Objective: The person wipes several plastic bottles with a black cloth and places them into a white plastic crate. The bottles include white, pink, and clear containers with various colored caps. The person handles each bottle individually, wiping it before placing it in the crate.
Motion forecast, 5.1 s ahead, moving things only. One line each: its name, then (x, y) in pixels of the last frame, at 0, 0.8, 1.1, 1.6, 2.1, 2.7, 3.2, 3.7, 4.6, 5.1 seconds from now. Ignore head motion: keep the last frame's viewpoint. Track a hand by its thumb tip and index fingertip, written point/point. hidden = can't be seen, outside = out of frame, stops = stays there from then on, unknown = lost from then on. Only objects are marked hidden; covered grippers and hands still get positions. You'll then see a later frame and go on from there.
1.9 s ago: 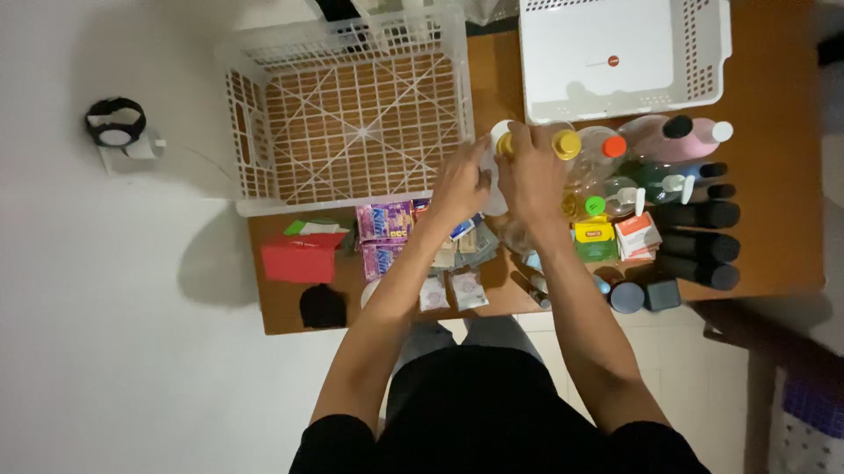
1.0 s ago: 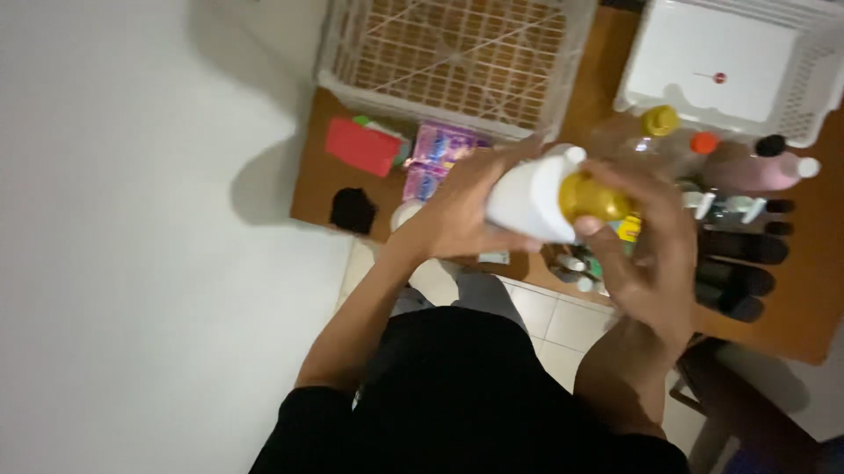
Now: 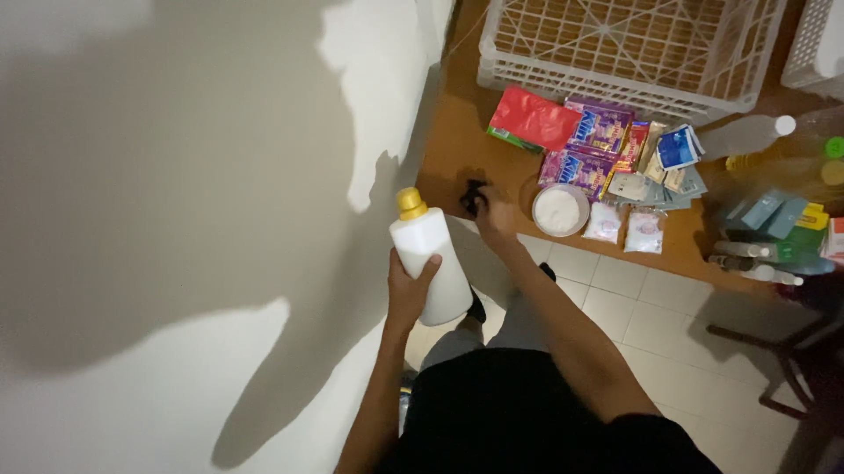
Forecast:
white bottle with gold cap: (430, 261) (563, 206) (635, 282) (588, 237) (616, 232) (574, 216) (654, 280) (657, 302) (632, 309) (649, 286)
black cloth: (472, 198) (615, 243) (688, 197) (671, 258) (686, 214) (673, 307) (738, 206) (746, 243) (730, 237) (709, 227)
left hand: (438, 258)/(415, 241) (576, 227)/(544, 188) (646, 288)/(619, 232) (598, 244)/(573, 207) (629, 239)/(607, 202) (547, 201)/(566, 184) (652, 265)/(633, 225) (652, 261)/(639, 220) (636, 270)/(619, 229) (672, 285)/(628, 212)
right hand: (479, 198)/(480, 188) (618, 267)/(627, 223) (703, 192)/(701, 168) (668, 282)/(700, 252) (667, 259)/(717, 208) (670, 323)/(668, 304) (716, 217)/(719, 173) (699, 280)/(730, 237) (695, 259)/(692, 242) (704, 215)/(703, 194)

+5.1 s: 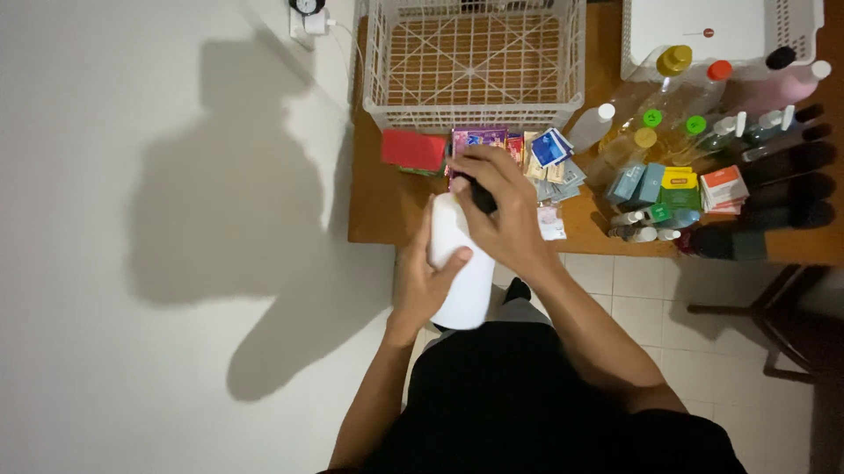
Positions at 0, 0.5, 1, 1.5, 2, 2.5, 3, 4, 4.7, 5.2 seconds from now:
white bottle with gold cap: (462, 257) (448, 222) (417, 237) (404, 229) (412, 240) (424, 222) (414, 196) (444, 249) (401, 224) (456, 256)
black cloth: (480, 195) (452, 134) (452, 134) (441, 115) (439, 124) (392, 160) (396, 208) (442, 183) (446, 240) (459, 173)
left hand: (473, 250)/(433, 199) (428, 213)/(409, 185) (386, 225)/(407, 217) (382, 222)/(413, 216) (386, 229)/(416, 222) (404, 213)/(429, 197) (392, 214)/(439, 198) (436, 239)/(428, 195) (422, 243)/(386, 215) (421, 253)/(455, 225)
right hand: (463, 185)/(453, 169) (468, 203)/(468, 183) (479, 207)/(478, 196) (468, 159)/(457, 142) (462, 144)/(464, 142) (458, 221)/(457, 219) (435, 253)/(418, 238) (454, 171)/(453, 145) (478, 220)/(446, 219) (451, 188)/(460, 140)

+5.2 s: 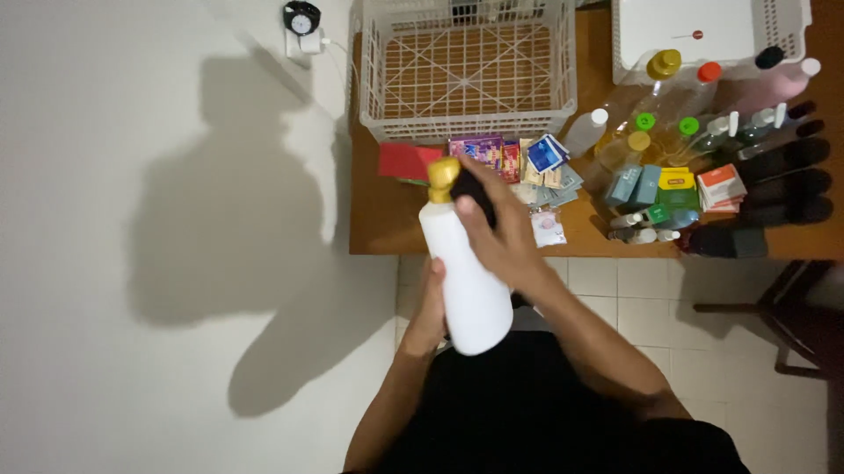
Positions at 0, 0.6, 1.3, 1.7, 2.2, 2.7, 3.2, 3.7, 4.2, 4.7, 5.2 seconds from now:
white bottle with gold cap: (464, 266) (467, 279) (460, 252) (433, 241) (463, 259) (396, 232) (480, 255) (494, 292) (487, 269) (475, 234) (416, 231)
black cloth: (472, 194) (474, 210) (489, 200) (484, 242) (492, 203) (469, 275) (499, 181) (510, 207) (508, 203) (509, 247) (499, 258)
left hand: (429, 264)/(462, 234) (489, 295)/(463, 238) (482, 268)/(458, 224) (462, 251)/(439, 229) (451, 260)/(443, 229) (417, 245)/(358, 236) (455, 250)/(455, 230) (487, 282)/(474, 235) (497, 274)/(455, 220) (496, 255)/(412, 241) (401, 232)/(382, 233)
right hand: (459, 200)/(466, 151) (446, 228)/(463, 218) (488, 196)/(471, 186) (492, 215)/(459, 217) (480, 205)/(484, 169) (474, 256)/(458, 260) (487, 176)/(472, 153) (489, 222)/(486, 195) (502, 204)/(494, 184) (515, 237)/(498, 234) (511, 266)/(490, 248)

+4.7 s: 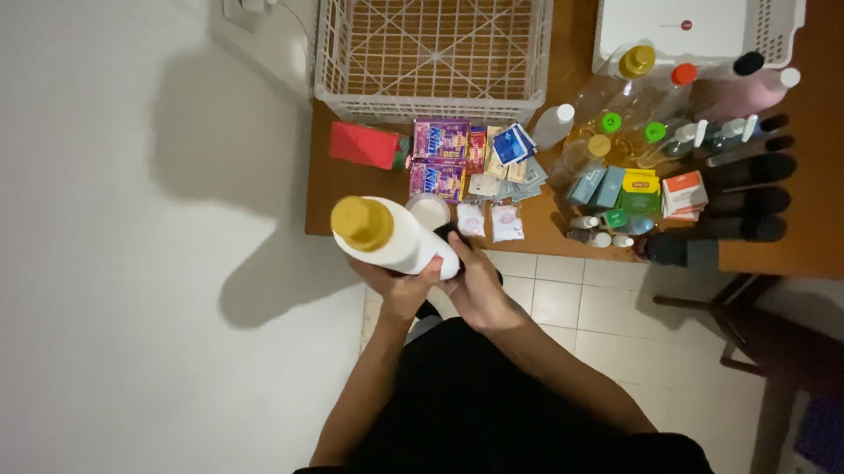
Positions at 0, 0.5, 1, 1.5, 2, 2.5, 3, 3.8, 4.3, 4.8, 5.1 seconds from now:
white bottle with gold cap: (393, 238) (343, 229) (319, 219) (338, 145) (400, 63) outside outside outside stops
black cloth: (451, 245) (430, 259) (414, 203) (439, 188) stops
left hand: (427, 257)/(340, 235) (330, 224)/(318, 221) (325, 226)/(281, 209) (335, 173)/(293, 125) (364, 79)/(357, 14) (370, 9)/outside (373, 11)/outside (377, 24)/outside (471, 113)/(478, 93) (625, 91)/(639, 64) (740, 65)/(763, 28)
right hand: (456, 236)/(441, 230) (443, 268)/(417, 251) (402, 234)/(402, 198) (336, 199)/(344, 151) (369, 104)/(389, 45) (350, 19)/outside (348, 10)/outside (387, 29)/outside (488, 126)/(496, 111) (683, 90)/(694, 72) (814, 42)/(839, 25)

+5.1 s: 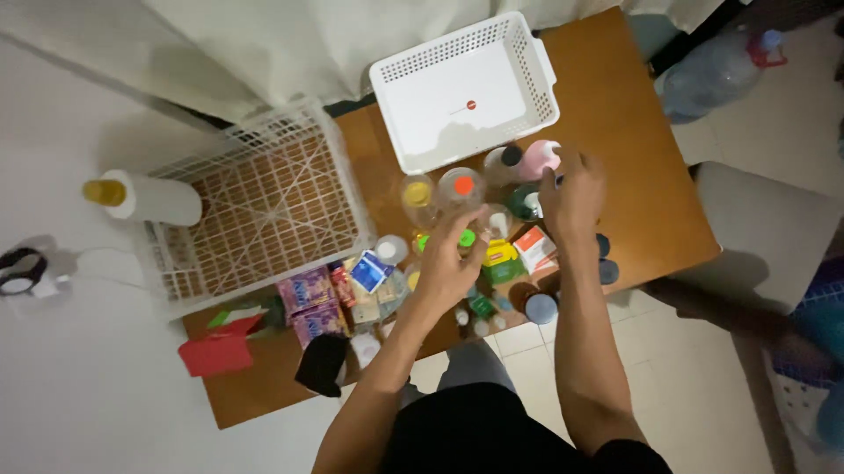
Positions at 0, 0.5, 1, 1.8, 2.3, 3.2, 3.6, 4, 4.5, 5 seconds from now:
black cloth: (322, 363) (322, 363) (322, 363) (316, 377) (265, 433) (268, 436) (266, 430) (243, 400) (290, 445) (236, 428)
pink bottle with white cap: (539, 159) (545, 168) (525, 244) outside (240, 457) (202, 439) (220, 437) outside outside outside
left hand: (483, 237)/(483, 206) (512, 225)/(514, 195) (465, 322)/(436, 270) outside/(205, 461) (206, 470)/(216, 437) (194, 464)/(186, 428) (207, 464)/(185, 432) outside/(261, 444) outside outside/(257, 429)
right hand: (547, 167)/(556, 149) (553, 167)/(561, 149) (537, 271)/(554, 247) (298, 410)/(299, 381) (244, 465)/(240, 456) outside/(243, 443) (255, 458)/(255, 427) (201, 430)/(207, 423) (273, 447)/(259, 434) (203, 455)/(200, 422)

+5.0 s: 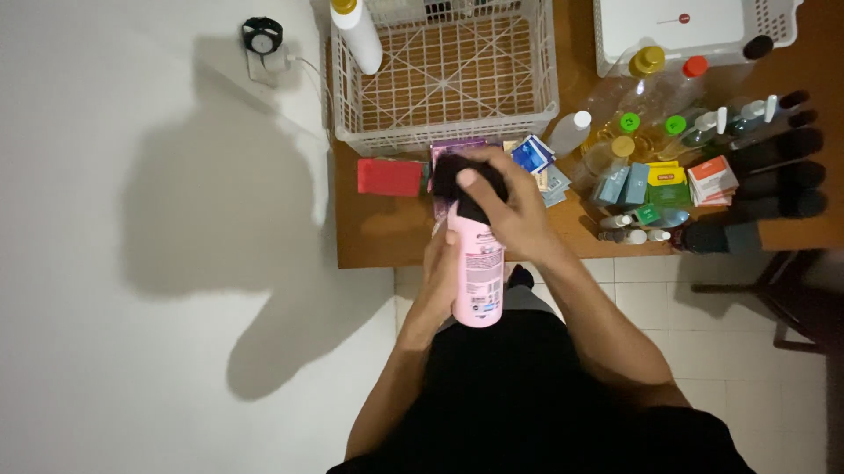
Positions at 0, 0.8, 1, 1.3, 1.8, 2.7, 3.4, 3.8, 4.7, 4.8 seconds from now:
black cloth: (466, 186) (495, 175) (440, 228) (437, 261) (493, 230) (442, 260) (424, 197) (407, 260) (437, 211) (433, 214)
pink bottle with white cap: (476, 267) (473, 254) (416, 203) (422, 208) (431, 227) (381, 230) (427, 280) (345, 245) (357, 240) (373, 237)
left hand: (445, 231)/(462, 208) (485, 246)/(473, 210) (423, 214)/(422, 191) (380, 207)/(433, 198) (389, 206)/(431, 192) (388, 239)/(356, 219) (412, 257)/(446, 254) (350, 247)/(325, 228) (366, 246)/(337, 221) (389, 246)/(358, 216)
right hand: (473, 171)/(468, 146) (471, 170)/(470, 167) (455, 220)/(451, 182) (444, 271)/(422, 257) (507, 229)/(483, 218) (450, 235)/(434, 226) (424, 185)/(423, 182) (419, 258)/(417, 240) (434, 238)/(440, 213) (433, 237)/(439, 214)

